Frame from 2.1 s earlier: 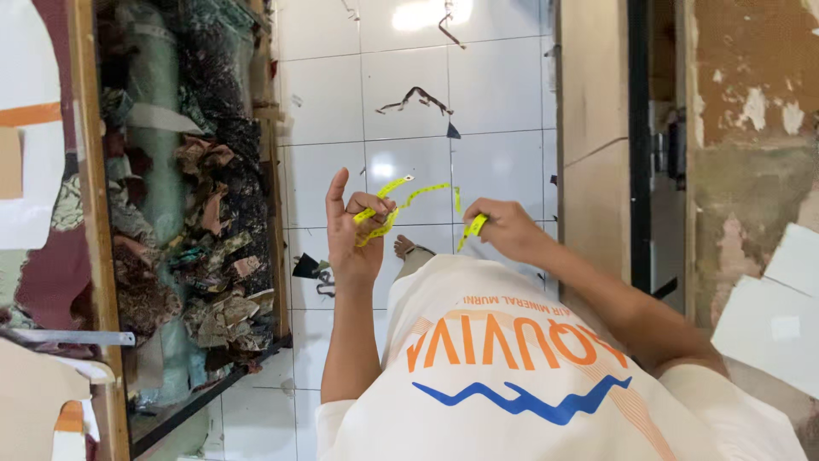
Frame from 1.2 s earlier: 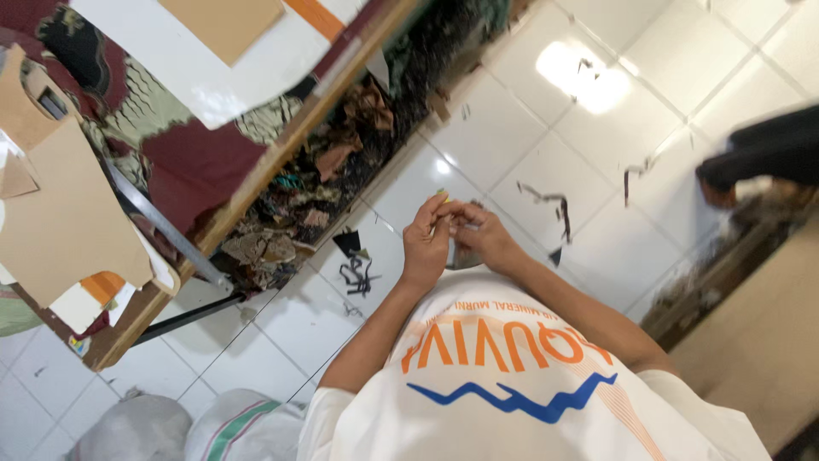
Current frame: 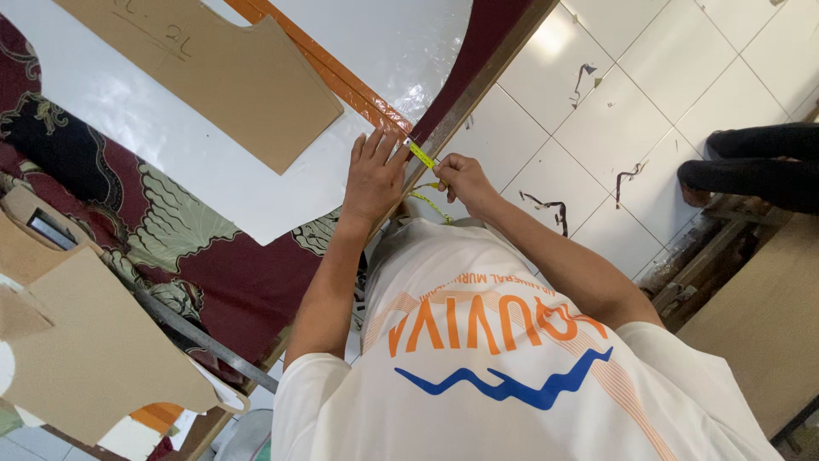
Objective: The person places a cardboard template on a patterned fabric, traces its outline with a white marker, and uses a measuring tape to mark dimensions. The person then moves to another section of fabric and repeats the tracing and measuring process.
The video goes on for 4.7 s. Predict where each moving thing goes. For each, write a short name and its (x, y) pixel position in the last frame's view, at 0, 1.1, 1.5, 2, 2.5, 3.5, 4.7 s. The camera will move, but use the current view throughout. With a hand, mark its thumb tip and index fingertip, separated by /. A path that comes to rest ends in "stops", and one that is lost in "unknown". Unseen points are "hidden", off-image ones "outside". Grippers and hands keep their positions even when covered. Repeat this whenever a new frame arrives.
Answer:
yellow measuring tape: (424, 158) (428, 164) (426, 179) (481, 159) (445, 245) (448, 323) (485, 319)
white tailor's chalk: hidden hidden hidden (579, 98) (684, 33) hidden hidden
white template with orange tape stripe: (262, 90) (262, 90) (262, 90) (262, 90) (262, 90) (262, 90) (345, 78)
left hand: (403, 166)/(407, 147) (417, 174)/(413, 149) (415, 173)/(412, 149) (490, 208)/(485, 204) (339, 408)/(323, 404) (195, 323)/(176, 316) (264, 241)/(257, 241)
right hand: (435, 170)/(439, 176) (438, 167)/(441, 174) (438, 176)/(442, 183) (578, 61)/(583, 67) outside/(688, 5) (503, 91)/(499, 95) outside

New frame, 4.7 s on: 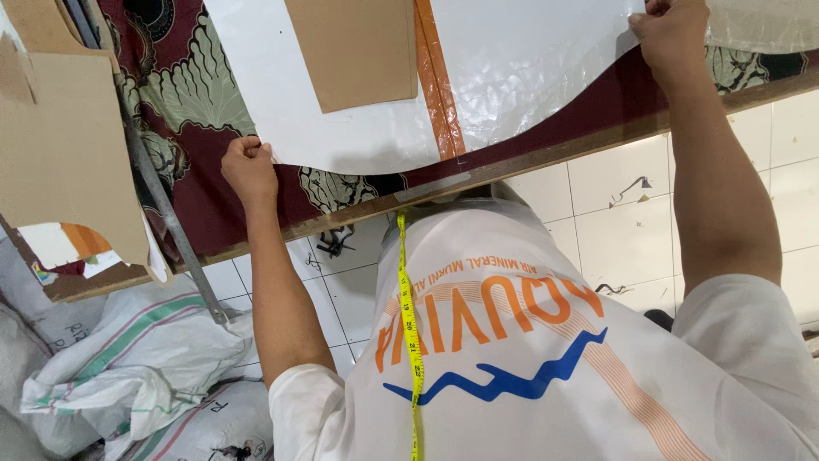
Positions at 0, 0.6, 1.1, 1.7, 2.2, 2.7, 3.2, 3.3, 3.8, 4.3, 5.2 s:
white tailor's chalk: hidden hidden hidden hidden (472, 86) (310, 127) (259, 93) (259, 91) (274, 127) (284, 152) (343, 163)
left hand: (266, 148)/(260, 144) (269, 152)/(256, 138) (272, 156)/(256, 136) (273, 155)/(256, 135) (228, 161)/(215, 148) (232, 108)/(223, 84) (249, 81)/(246, 63) (251, 83)/(246, 66) (255, 82)/(247, 65) (264, 109)/(249, 83) (279, 159)/(269, 128)
right hand: (634, 22)/(643, 21) (633, 26)/(645, 22) (635, 30)/(646, 30) (652, 22)/(659, 17) (478, 97)/(469, 73) (309, 130)/(315, 124) (258, 98)/(262, 81) (257, 96)/(261, 78) (278, 140)/(277, 123) (291, 157)/(280, 142) (359, 189)/(345, 173)

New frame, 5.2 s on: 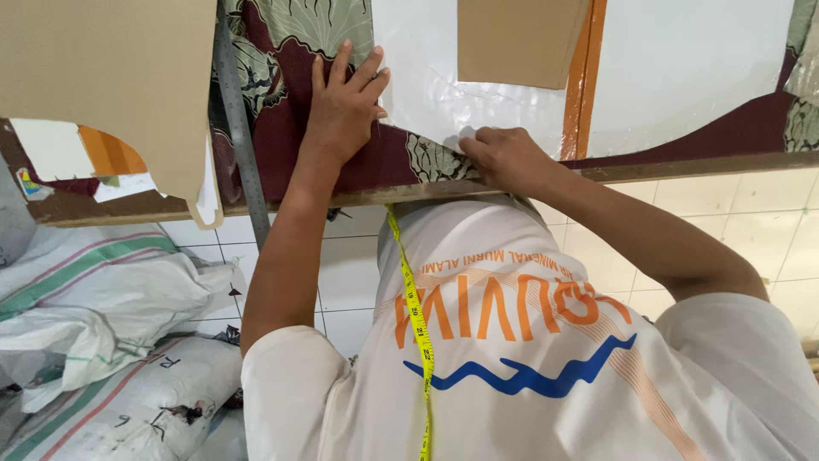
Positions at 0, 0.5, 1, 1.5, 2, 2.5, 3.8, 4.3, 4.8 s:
white tailor's chalk: (466, 136) (507, 145) (543, 145) (578, 146) (614, 146) hidden hidden (693, 156) hidden
left hand: (384, 113)/(388, 75) (469, 160)/(465, 124) (483, 170)/(465, 129) (491, 170)/(471, 131) (546, 171)/(542, 138) (583, 168)/(570, 137) (578, 168)/(571, 137) (575, 169)/(566, 139) (584, 170)/(577, 139)
right hand: (474, 167)/(466, 146) (517, 157)/(511, 145) (496, 165)/(498, 159) (591, 179)/(588, 160) (629, 156)/(623, 149) (611, 162)/(607, 154) (602, 167)/(610, 156) (708, 165)/(698, 151) (730, 136)/(737, 125)

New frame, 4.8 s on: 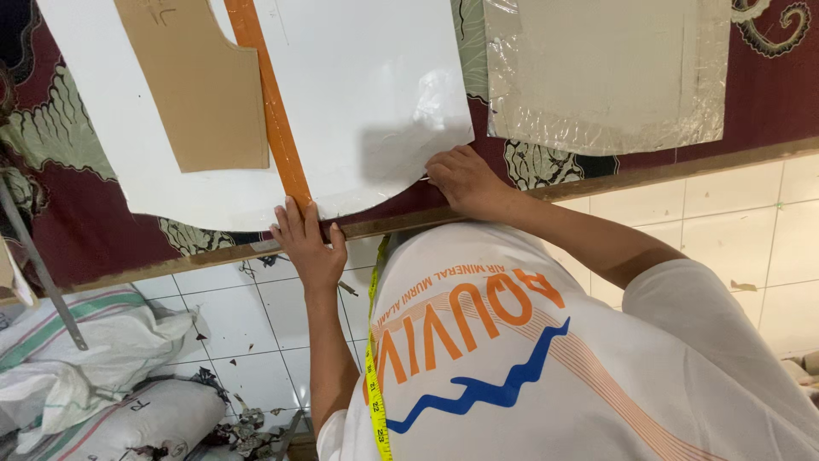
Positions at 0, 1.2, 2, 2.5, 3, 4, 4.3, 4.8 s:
white tailor's chalk: hidden hidden (443, 139) hidden hidden (524, 113) (530, 109) (530, 108)
left hand: (333, 226)/(313, 202) (388, 204)/(381, 181) (394, 207)/(383, 180) (430, 183)/(423, 152) (432, 184)/(433, 157) (466, 144)/(458, 126) stops
right hand: (435, 186)/(433, 177) (408, 201)/(395, 191) (461, 159)/(442, 154) (456, 165)/(437, 159) (486, 152)/(469, 140) (534, 115)/(538, 116) stops

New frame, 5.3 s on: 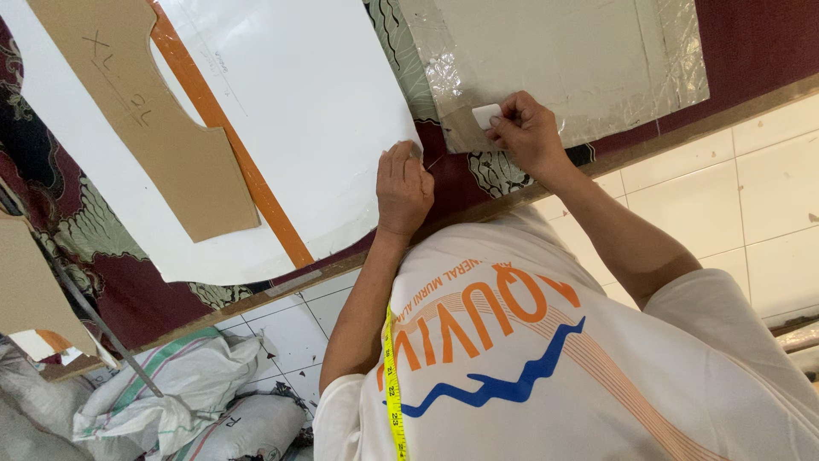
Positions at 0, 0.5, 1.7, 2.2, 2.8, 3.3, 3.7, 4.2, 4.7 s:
white tailor's chalk: (485, 115) (468, 114) hidden (463, 185) (420, 155) hidden hidden hidden hidden
white template with orange tape stripe: (221, 115) (221, 115) (221, 115) (221, 115) (188, 99) (173, 81) (176, 99) hidden hidden
brown cardboard template marked XL 2L: (154, 122) (154, 122) (154, 122) (154, 122) (143, 109) (120, 119) (124, 128) (88, 287) (49, 370)
left hand: (418, 168)/(416, 160) (434, 164)/(427, 157) (424, 159)/(405, 125) (384, 152)/(365, 123) (228, 203)/(179, 204) (225, 203)/(177, 212) (197, 207)/(188, 208) (138, 322)/(126, 324) (123, 389)/(116, 394)
right hand: (494, 118)/(498, 119) (474, 115)/(482, 113) (452, 202)/(446, 175) (471, 180)/(463, 169) (415, 149)/(423, 135) (371, 186)/(379, 182) (364, 140)/(363, 132) unknown

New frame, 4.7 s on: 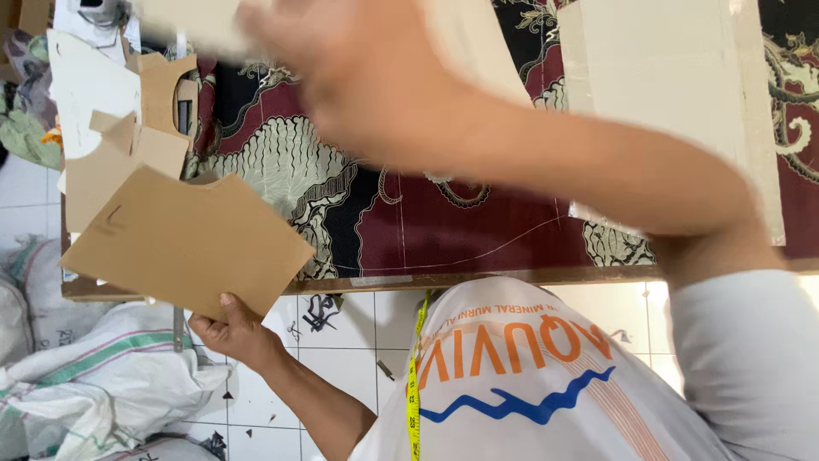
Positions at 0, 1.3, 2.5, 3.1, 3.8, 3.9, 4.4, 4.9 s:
white template with orange tape stripe: hidden (336, 143) (406, 133) (404, 143) (287, 124) (270, 120) (308, 104) (307, 92)
brown cardboard template marked XL 2L: (189, 243) (320, 231) hidden hidden hidden hidden hidden hidden
left hand: (225, 294)/(213, 298) (349, 280)/(354, 276) (466, 268)/(453, 250) (414, 263)/(399, 255) (268, 271)/(257, 256) (251, 260)/(239, 244) (340, 223)/(320, 201) (419, 153)/(405, 129)

